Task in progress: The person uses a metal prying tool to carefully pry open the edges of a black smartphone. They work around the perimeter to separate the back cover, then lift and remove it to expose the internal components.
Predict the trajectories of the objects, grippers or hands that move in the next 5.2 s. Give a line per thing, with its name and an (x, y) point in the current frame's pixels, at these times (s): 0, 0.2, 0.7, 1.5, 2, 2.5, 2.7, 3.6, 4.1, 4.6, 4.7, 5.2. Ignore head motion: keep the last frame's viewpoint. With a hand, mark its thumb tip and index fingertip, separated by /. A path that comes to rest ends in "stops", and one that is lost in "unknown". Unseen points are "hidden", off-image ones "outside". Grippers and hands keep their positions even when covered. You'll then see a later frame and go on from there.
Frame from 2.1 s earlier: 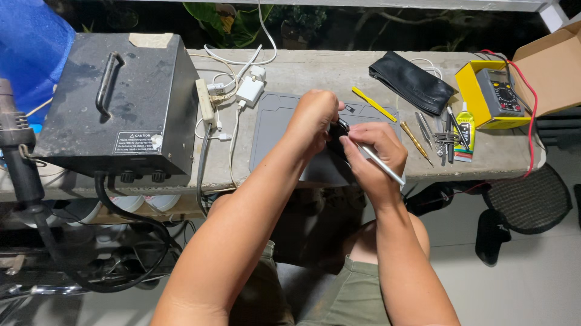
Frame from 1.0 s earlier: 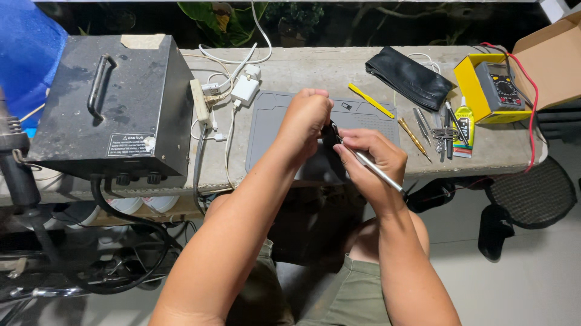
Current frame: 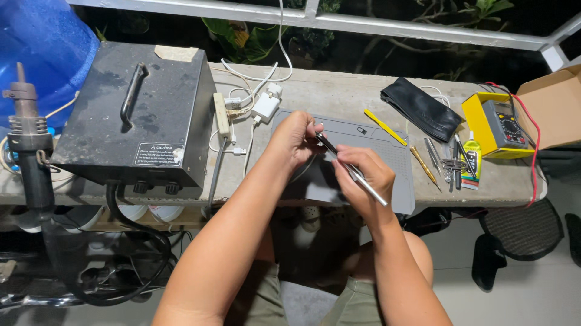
black smartphone: (329, 148) (330, 149) (333, 149) (338, 152) (337, 152) (345, 141) (345, 140) (342, 151) (340, 145) stops
silver craft knife: (368, 187) (369, 187) (374, 186) (375, 179) (374, 181) (380, 176) (378, 176) (411, 175) (395, 146) (378, 150) stops
left hand: (312, 132)/(312, 124) (312, 133)/(312, 124) (316, 136)/(315, 125) (325, 137)/(329, 129) (326, 137)/(329, 126) (338, 149)/(344, 117) (344, 150)/(344, 116) (334, 137)/(332, 114) (337, 129)/(327, 117) (331, 134)/(324, 121) (331, 135)/(323, 121) (325, 137)/(326, 122)
right hand: (333, 158)/(338, 161) (338, 158)/(340, 161) (340, 159)/(344, 161) (345, 162)/(349, 162) (345, 163)/(349, 163) (354, 158)/(358, 158) (354, 158)/(358, 157) (379, 153)/(387, 154) (382, 166)/(387, 159) (385, 164)/(385, 160) (394, 165)/(395, 161) (448, 151)/(445, 149)

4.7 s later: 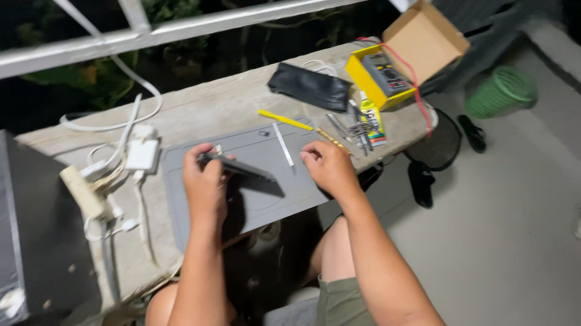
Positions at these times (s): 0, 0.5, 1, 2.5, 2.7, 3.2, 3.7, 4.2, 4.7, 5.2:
black smartphone: (240, 169) (239, 167) (238, 168) (239, 171) (240, 170) (230, 165) (266, 157) (258, 159) (270, 154) (273, 154)
thin flat metal prying tool: (339, 125) hidden hidden (248, 178) (248, 177) (250, 174) (293, 165) (281, 160) (289, 166) (289, 168)
left hand: (225, 159)/(210, 146) (217, 166)/(212, 148) (217, 168)/(212, 149) (224, 168)/(215, 151) (224, 169)/(216, 150) (233, 172)/(221, 149) (268, 175)/(243, 134) (276, 184)/(224, 132) (281, 181)/(242, 136) (282, 181)/(249, 137)
right hand: (304, 157)/(303, 152) (345, 121)/(342, 120) (348, 115)/(342, 120) (253, 176)/(244, 177) (250, 175)/(244, 176) (255, 175)/(248, 178) (296, 155)/(292, 153) (283, 160)/(280, 159) (294, 168)/(288, 166) (296, 171)/(290, 169)

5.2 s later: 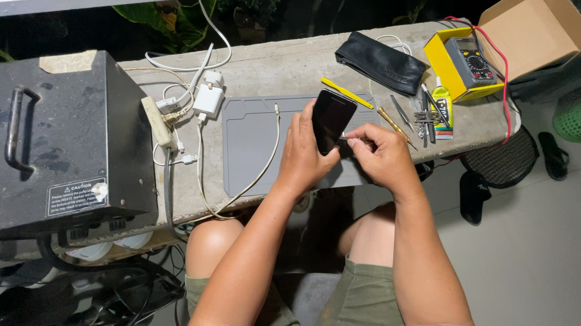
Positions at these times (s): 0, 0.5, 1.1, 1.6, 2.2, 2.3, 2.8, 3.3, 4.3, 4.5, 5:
thin flat metal prying tool: (346, 139) (343, 142) (341, 144) (339, 146) (338, 147) (338, 146) (341, 144) (340, 147) (339, 154) (342, 147) (344, 144)
left hand: (335, 151)/(314, 98) (334, 151)/(313, 98) (333, 151)/(314, 99) (332, 150)/(313, 98) (331, 150)/(311, 99) (332, 151)/(309, 97) (332, 159)/(312, 107) (330, 159)/(315, 111) (330, 159)/(314, 110) stops
right hand: (353, 143)/(347, 139) (351, 147)/(345, 144) (350, 149)/(342, 145) (348, 152)/(342, 149) (347, 155)/(342, 152) (346, 151)/(341, 149) (343, 143)/(339, 142) (343, 148)/(340, 147) (342, 153)/(338, 152) (347, 148)/(343, 146) (347, 143)/(346, 143)

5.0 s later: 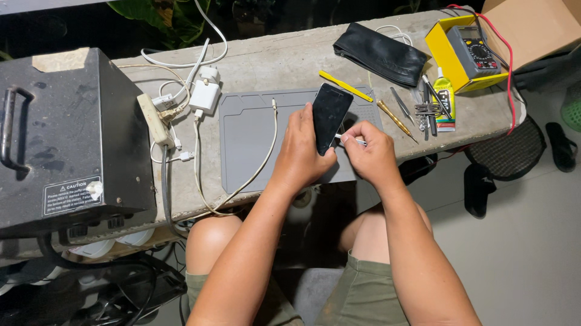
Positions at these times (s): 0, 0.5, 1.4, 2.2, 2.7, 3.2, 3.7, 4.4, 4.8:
black smartphone: (330, 117) (332, 118) (335, 120) (334, 118) (334, 119) (330, 116) (328, 115) (316, 110) (319, 110)
left hand: (329, 152)/(308, 103) (328, 153)/(309, 104) (328, 155)/(314, 104) (327, 154)/(311, 103) (329, 155)/(314, 102) (328, 152)/(309, 99) (329, 153)/(309, 98) (333, 137)/(290, 89) (328, 140)/(290, 85)
right hand: (347, 137)/(345, 137) (340, 138)/(338, 138) (343, 140)/(338, 143) (342, 142)/(339, 144) (341, 141)/(339, 145) (340, 139)/(336, 142) (339, 137)/(334, 141) (337, 132)/(338, 135) (339, 134)/(339, 135)

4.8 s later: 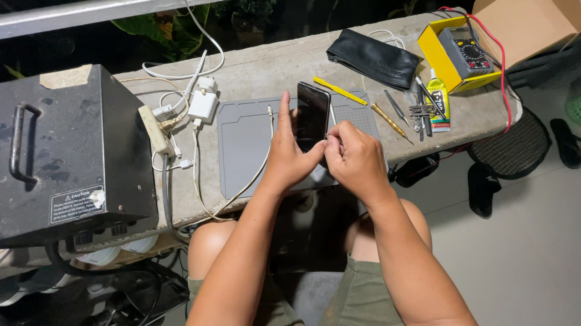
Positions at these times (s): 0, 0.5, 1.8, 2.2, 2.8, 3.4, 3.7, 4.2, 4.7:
black smartphone: (312, 116) (312, 120) (310, 120) (320, 123) (320, 123) (331, 127) stops
thin flat metal prying tool: (327, 139) hidden (325, 140) (339, 130) (340, 124) (358, 123) (359, 124) (360, 126) hidden
left hand: (323, 145)/(283, 93) (324, 152)/(297, 99) (320, 146)/(290, 91) (325, 150)/(299, 98) (325, 151)/(304, 98) (331, 154)/(313, 103) (330, 155)/(315, 102) stops
right hand: (332, 139)/(332, 139) (319, 151)/(319, 152) (330, 143)/(326, 139) (348, 123)/(342, 122) (344, 123)/(339, 127) (363, 120)/(359, 127) (360, 123)/(358, 131) (368, 123)/(364, 129) (359, 126)/(358, 132)

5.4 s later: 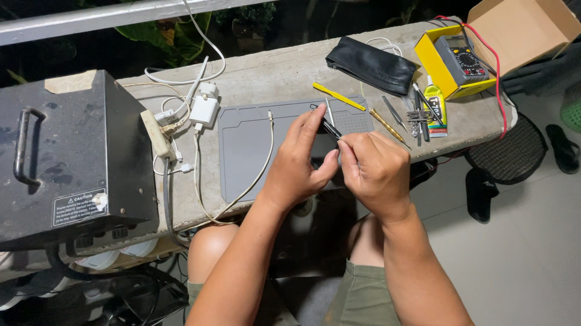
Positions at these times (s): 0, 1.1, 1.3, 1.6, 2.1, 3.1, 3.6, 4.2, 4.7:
thin flat metal prying tool: hidden (351, 160) (351, 160) (354, 162) (349, 163) (342, 164) (341, 163) (343, 162) (333, 150)
left hand: (335, 150)/(324, 105) (329, 156)/(315, 115) (332, 156)/(313, 118) (332, 158)/(310, 116) (332, 155)/(311, 118) (325, 150)/(305, 116) stops
right hand: (345, 139)/(342, 144) (342, 148)/(345, 156) (344, 150)/(345, 155) (344, 151)/(349, 160) (342, 149)/(344, 159) (338, 149)/(338, 162) (330, 149)/(335, 156) (336, 147)/(337, 156) (337, 151)/(336, 160)

